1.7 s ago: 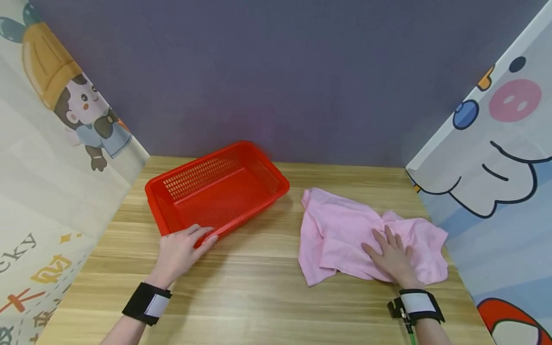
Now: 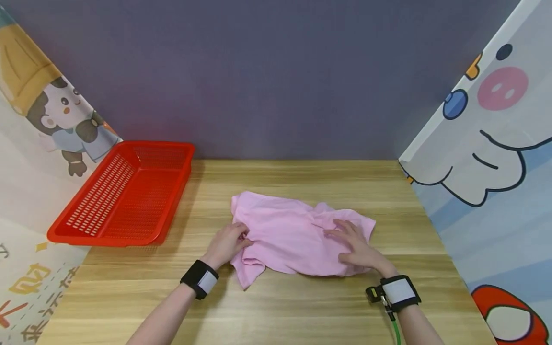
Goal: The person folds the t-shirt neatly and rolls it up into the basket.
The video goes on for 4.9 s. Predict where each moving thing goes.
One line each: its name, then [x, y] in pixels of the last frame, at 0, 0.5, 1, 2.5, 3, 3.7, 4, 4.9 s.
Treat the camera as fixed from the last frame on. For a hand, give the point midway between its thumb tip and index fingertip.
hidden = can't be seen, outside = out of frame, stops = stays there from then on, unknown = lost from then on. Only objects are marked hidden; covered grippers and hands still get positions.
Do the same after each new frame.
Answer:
pink t-shirt: [296, 238] [284, 227] [285, 223] [301, 230] [303, 231] [303, 230] [304, 230] [300, 221]
left hand: [252, 242] [233, 213] [220, 188] [217, 209] [246, 232] [252, 233] [251, 229] [199, 192]
right hand: [334, 247] [331, 241] [343, 187] [383, 212] [371, 246] [371, 236] [376, 237] [376, 244]

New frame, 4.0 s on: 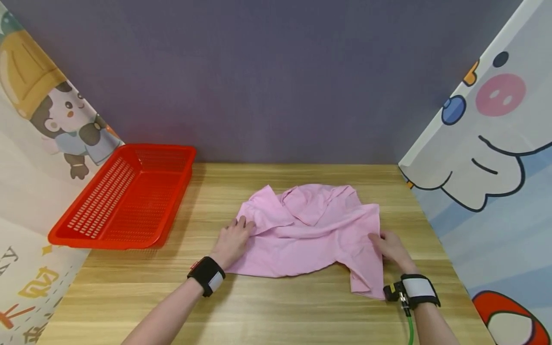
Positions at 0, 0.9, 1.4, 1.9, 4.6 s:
pink t-shirt: [304, 234] [300, 225] [297, 227] [297, 227] [290, 198]
left hand: [251, 233] [199, 195] [218, 220] [210, 237] [196, 233]

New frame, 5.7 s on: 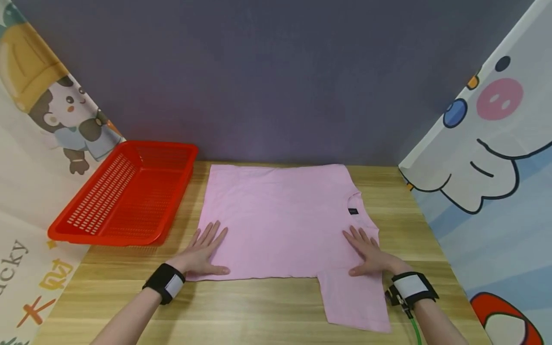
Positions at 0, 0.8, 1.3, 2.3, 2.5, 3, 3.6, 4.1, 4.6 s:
pink t-shirt: [286, 224] [287, 230] [287, 231] [284, 240] [284, 240] [284, 239] [284, 239] [287, 231] [288, 231]
left hand: [228, 252] [230, 248] [233, 221] [231, 205] [230, 205] [230, 205] [238, 210] [241, 207] [234, 227]
right hand: [350, 254] [354, 251] [344, 219] unknown

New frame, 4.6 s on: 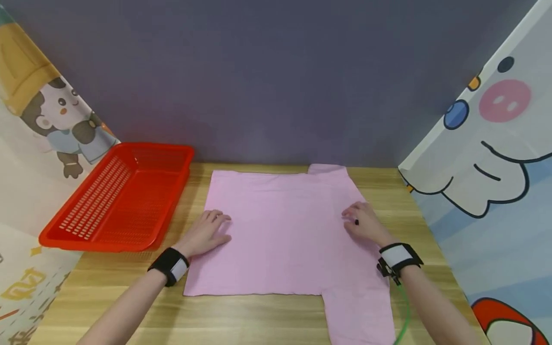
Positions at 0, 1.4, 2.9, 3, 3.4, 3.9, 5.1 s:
left hand: [231, 230] [195, 296] [182, 283] [182, 279] [193, 245] unknown
right hand: [348, 221] [388, 296] [394, 289] [395, 286] [383, 253] [377, 245] [380, 285]

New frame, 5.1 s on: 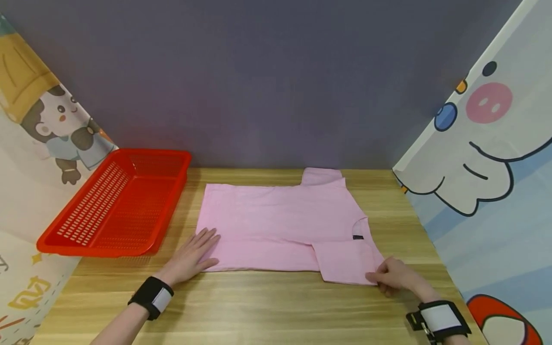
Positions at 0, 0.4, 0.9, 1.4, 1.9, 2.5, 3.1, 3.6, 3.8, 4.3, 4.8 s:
pink t-shirt: [285, 230] [284, 229] [284, 228] [285, 228] [284, 228] [285, 237] [285, 241] [284, 241] stops
right hand: [377, 284] [357, 233] [348, 208] [353, 238] [341, 242] [342, 252] [342, 256] [350, 213] [351, 204] [351, 198] [350, 198]

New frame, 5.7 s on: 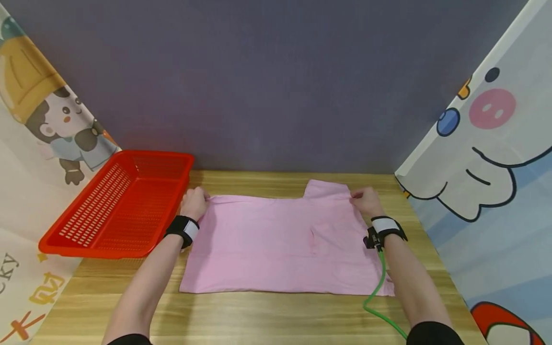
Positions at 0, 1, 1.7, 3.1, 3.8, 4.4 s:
left hand: [208, 200] [204, 218] [200, 228] [230, 232] unknown
right hand: [355, 198] [359, 210] [363, 227] [344, 209] [352, 259] [314, 248]

